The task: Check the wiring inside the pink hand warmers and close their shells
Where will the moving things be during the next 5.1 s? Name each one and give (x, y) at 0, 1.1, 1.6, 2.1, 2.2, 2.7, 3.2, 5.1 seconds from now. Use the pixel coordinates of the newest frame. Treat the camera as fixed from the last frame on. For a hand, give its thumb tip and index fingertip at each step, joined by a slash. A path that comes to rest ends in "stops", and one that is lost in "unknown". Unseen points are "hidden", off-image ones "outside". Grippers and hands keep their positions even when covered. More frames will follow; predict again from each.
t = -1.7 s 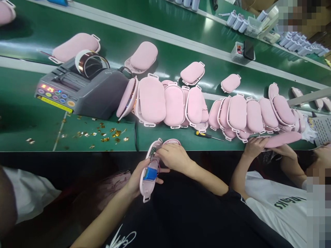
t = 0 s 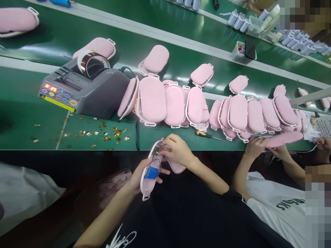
pink hand warmer: (157, 165) (158, 163) (166, 164) (163, 166) (163, 166) (164, 166) (167, 168) (161, 167)
left hand: (154, 157)/(163, 159) (146, 157)/(167, 154) (150, 164)/(159, 159) (154, 164)/(163, 156) (155, 164)/(164, 153) (160, 166)/(166, 149) (163, 170)/(168, 150) (148, 167)/(160, 159)
right hand: (157, 152)/(160, 146) (174, 152)/(176, 136) (180, 154)/(180, 137) (169, 159)/(170, 138) (168, 160)/(169, 139) (169, 157)/(169, 139) (172, 154)/(168, 150) (167, 157)/(167, 137)

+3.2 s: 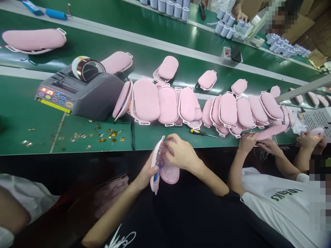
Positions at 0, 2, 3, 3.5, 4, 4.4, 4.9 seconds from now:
pink hand warmer: (162, 165) (156, 163) (159, 162) (156, 163) (156, 163) (153, 172) (156, 146)
left hand: (158, 165)/(163, 147) (143, 164)/(156, 157) unknown
right hand: (166, 151)/(163, 147) (161, 153)/(162, 135) (159, 154)/(158, 136) (160, 154)/(158, 137) (159, 153)/(158, 134) (166, 162)/(160, 153) (173, 147)/(172, 136)

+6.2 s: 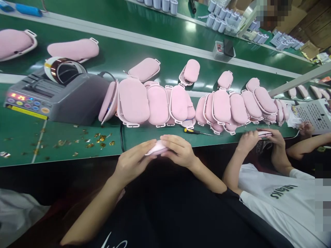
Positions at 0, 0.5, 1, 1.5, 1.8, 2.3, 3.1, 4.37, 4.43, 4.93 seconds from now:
pink hand warmer: (158, 148) (165, 154) (155, 150) (151, 142) (149, 141) (150, 141) (175, 136) (167, 139) (168, 139) (171, 141)
left hand: (153, 153)/(156, 144) (162, 159)/(166, 157) (146, 160)/(150, 153) (146, 148)/(149, 142) (144, 146)/(149, 141) (147, 146)/(147, 138) (176, 137)/(182, 133) (154, 142)/(160, 136) (158, 142)/(163, 136) (166, 143)/(166, 138)
right hand: (161, 155)/(159, 142) (165, 166)/(167, 153) (164, 151)/(163, 141) (151, 148)/(150, 143) (153, 145)/(150, 140) (151, 144)/(151, 138) (178, 139)/(178, 134) (173, 145)/(174, 133) stops

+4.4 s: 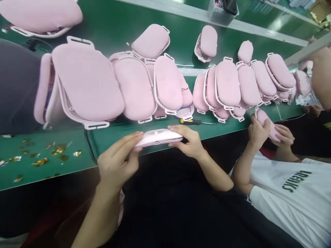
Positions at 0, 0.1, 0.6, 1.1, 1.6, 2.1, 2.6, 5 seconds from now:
pink hand warmer: (157, 138) (158, 137) (164, 139) (162, 140) (151, 151) (172, 151) (177, 141) (142, 159)
left hand: (140, 143)/(145, 134) (145, 143)/(150, 134) (156, 143)/(156, 137) unknown
right hand: (167, 144)/(167, 128) (169, 145)/(168, 129) (166, 146)/(167, 131) (168, 149)/(164, 130) (164, 160)/(158, 143) (193, 157)/(176, 136) (190, 144)/(199, 124) (129, 140)/(116, 99)

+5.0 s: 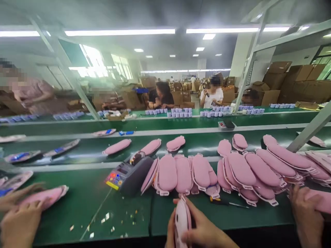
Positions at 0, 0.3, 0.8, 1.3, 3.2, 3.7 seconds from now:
pink hand warmer: (182, 222) outside outside (181, 245) (183, 240) (181, 247)
left hand: (181, 221)/(178, 207) outside outside/(173, 236) outside/(176, 246) outside/(179, 231) outside
right hand: (180, 199)/(179, 176) (184, 213)/(180, 200) (173, 208)/(178, 206) (179, 226)/(176, 231) (183, 217)/(179, 222) outside

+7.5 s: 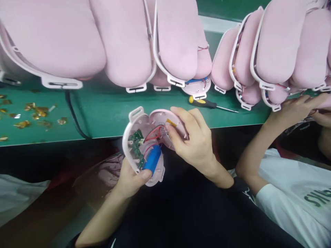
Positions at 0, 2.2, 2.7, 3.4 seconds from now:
pink hand warmer: (154, 143) (149, 139) (158, 165) (176, 143)
left hand: (144, 164)/(152, 167) (132, 153)/(134, 144) (133, 165)/(136, 149) (181, 168)/(182, 155)
right hand: (171, 125)/(168, 111) (168, 139)/(165, 132) (186, 153)/(186, 133) (174, 162)/(176, 150)

